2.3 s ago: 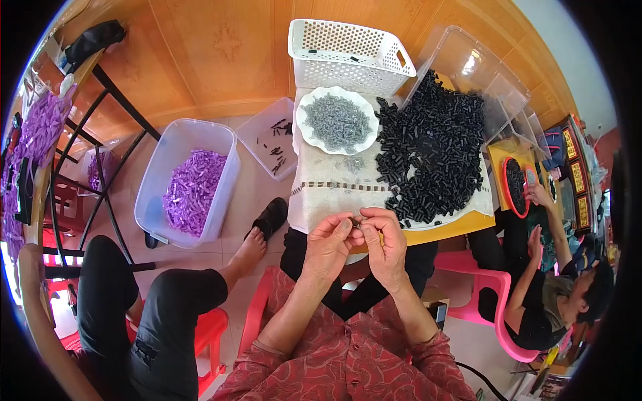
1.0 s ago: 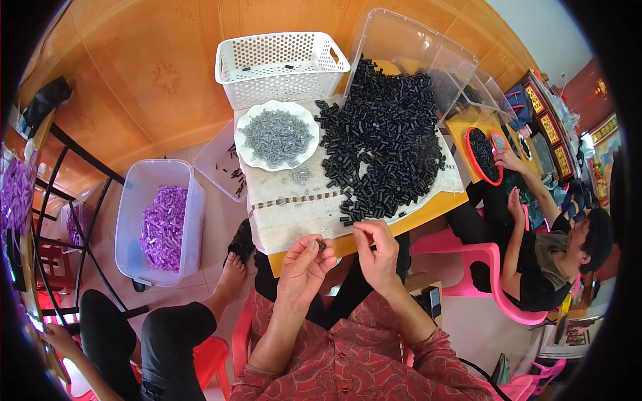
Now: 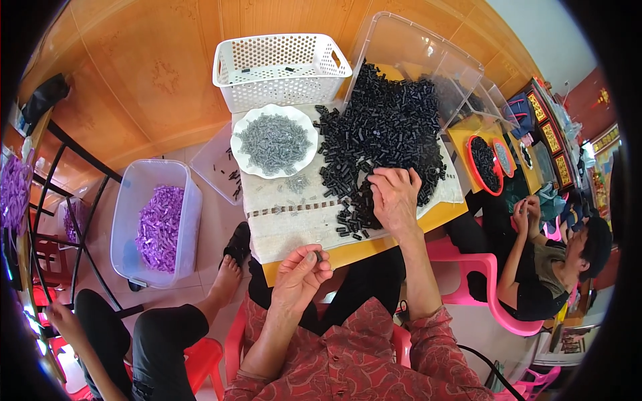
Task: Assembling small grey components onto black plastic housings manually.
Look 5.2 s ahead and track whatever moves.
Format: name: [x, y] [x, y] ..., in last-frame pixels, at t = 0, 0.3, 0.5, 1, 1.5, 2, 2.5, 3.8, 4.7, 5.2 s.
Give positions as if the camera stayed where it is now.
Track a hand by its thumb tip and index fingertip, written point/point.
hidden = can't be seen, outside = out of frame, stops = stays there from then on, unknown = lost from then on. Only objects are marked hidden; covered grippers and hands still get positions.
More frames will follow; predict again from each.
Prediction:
black plastic housing piece: hidden hidden hidden hidden hidden hidden [376, 177] [334, 246] [331, 250] [323, 257]
right hand: [377, 188]/[374, 181] [388, 189]/[382, 185] [390, 194]/[380, 188] [391, 183]/[384, 176] [372, 184]/[369, 177] [366, 184]/[367, 178] [381, 184]/[381, 178] [340, 250]/[334, 241] [336, 257]/[330, 242] [328, 266]/[330, 258]

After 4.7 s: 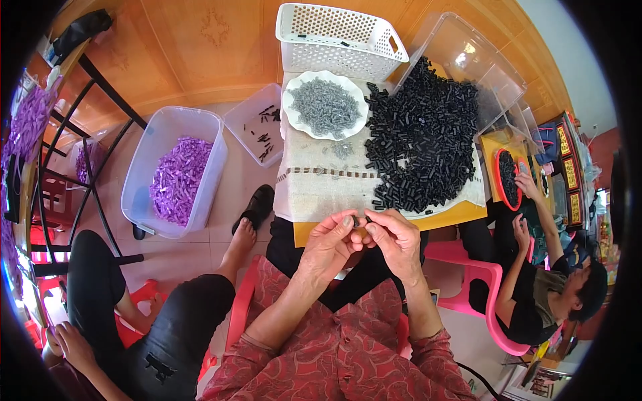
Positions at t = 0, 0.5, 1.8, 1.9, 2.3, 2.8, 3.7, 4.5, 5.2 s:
black plastic housing piece: [367, 220] [357, 226] stops
right hand: [371, 227]/[368, 211] [361, 235]/[365, 227] [360, 236]/[367, 232] [359, 236]/[366, 232] [361, 236]/[367, 232] [356, 236]/[363, 233] stops

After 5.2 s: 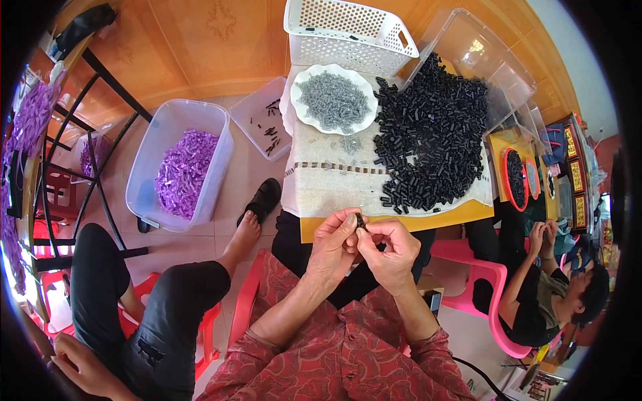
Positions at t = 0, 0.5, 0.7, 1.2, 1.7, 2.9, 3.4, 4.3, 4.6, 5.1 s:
black plastic housing: [359, 220] [361, 221] [363, 223] [357, 219] [362, 222] [364, 230] [373, 227] [364, 225] [349, 164] [362, 118]
black plastic housing piece: [361, 224] [363, 225] [365, 226] [359, 225] [364, 226] [366, 234] [376, 230] [368, 228] [354, 164] hidden
left hand: [350, 218]/[357, 210] [352, 219]/[357, 211] [355, 221]/[360, 212] [349, 217]/[355, 210] [353, 220]/[360, 209] [358, 225]/[361, 209] [364, 232]/[368, 206] [363, 230]/[366, 206] [347, 161]/[352, 154] [327, 20]/[327, 25]
right hand: [362, 230]/[371, 229] [363, 234]/[371, 233] [365, 235]/[371, 235] [359, 234]/[368, 229] [364, 235]/[370, 229] [363, 242]/[369, 219] [371, 238]/[381, 219] [371, 241]/[375, 217] [372, 242]/[372, 237] [369, 249]/[371, 246]

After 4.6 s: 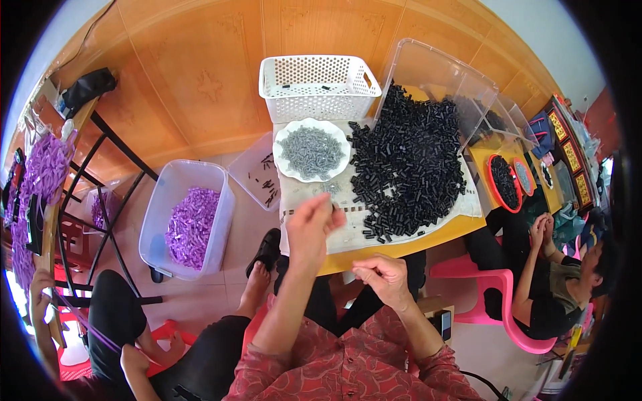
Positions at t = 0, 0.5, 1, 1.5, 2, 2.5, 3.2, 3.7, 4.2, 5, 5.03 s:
black plastic housing: [332, 205] [337, 161] [340, 120] [343, 84] stops
black plastic housing: hidden hidden hidden [369, 206] [371, 245] [372, 254] [366, 259] [359, 259] [357, 257] [347, 248] [347, 247]
black plastic housing piece: hidden hidden hidden hidden hidden hidden hidden hidden [388, 194] [379, 224] [378, 226]
left hand: [325, 203]/[329, 196] [293, 79]/[294, 82] [364, 203]/[366, 201] [364, 208]/[366, 201] [366, 248]/[368, 240] [364, 262]/[366, 245] [360, 262]/[363, 250] [358, 263]/[362, 251] [354, 262]/[356, 252] [343, 252]/[345, 242] [342, 252]/[345, 241]
right hand: [358, 270]/[357, 266] [356, 277]/[358, 274] [373, 246]/[375, 243] [373, 253]/[375, 250] [377, 250]/[375, 242] [380, 258]/[378, 251] [373, 260]/[370, 254] [398, 221]/[399, 218] [396, 193]/[397, 193] [386, 224]/[385, 218] [384, 229]/[384, 221]

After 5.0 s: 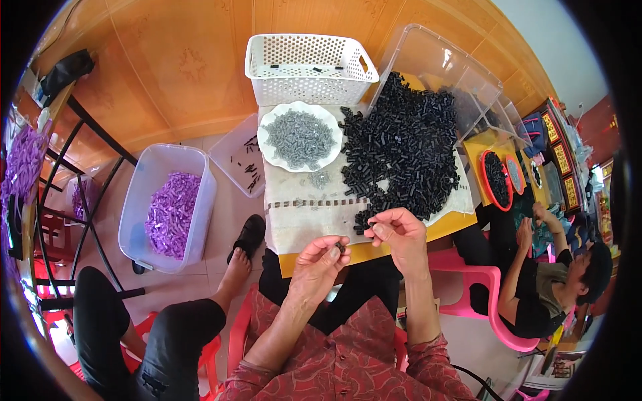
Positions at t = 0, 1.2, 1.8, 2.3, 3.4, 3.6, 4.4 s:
black plastic housing: [339, 246] [336, 245] [334, 247] [319, 238] [328, 244] [326, 241] [332, 246]
black plastic housing piece: [372, 224] hidden hidden hidden hidden [342, 249] [341, 255]
left hand: [333, 251]/[336, 239] [330, 251]/[333, 238] [329, 251]/[332, 238] [312, 243]/[312, 232] [321, 248]/[321, 238] [320, 245]/[322, 232] [325, 249]/[327, 237]
right hand: [378, 227]/[378, 218] [340, 202]/[337, 196] [322, 198]/[324, 198] [340, 243]/[343, 241] [341, 248]/[343, 250] [350, 248]/[347, 244] [345, 262]/[350, 256]

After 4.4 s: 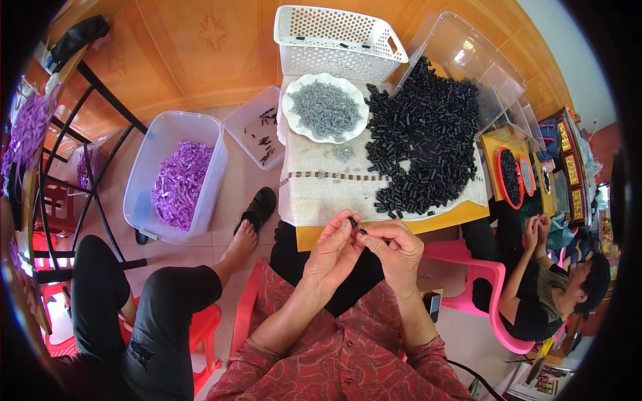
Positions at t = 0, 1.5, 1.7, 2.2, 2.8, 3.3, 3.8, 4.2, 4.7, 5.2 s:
black plastic housing: [352, 222] [361, 229] [361, 230] [361, 235] [368, 236] [360, 220] [325, 32] hidden hidden hidden
black plastic housing piece: [362, 232] [363, 232] [363, 233] [362, 237] [368, 238] [361, 222] [325, 32] hidden hidden hidden
left hand: [345, 224]/[348, 212] [352, 232]/[354, 218] [353, 233]/[356, 221] [355, 232]/[357, 214] [366, 254]/[368, 220] [359, 228]/[359, 209] [335, 33]/[324, 30] [344, 85]/[341, 81] [362, 194]/[363, 189] [367, 173]/[364, 166]
right hand: [365, 239]/[372, 233] [364, 241]/[371, 237] [364, 241]/[372, 237] [361, 244]/[368, 224] [366, 241]/[375, 231] [365, 238]/[372, 216] [370, 236]/[370, 230] [399, 207]/[401, 201] [407, 163]/[408, 159] [407, 165]/[411, 165]

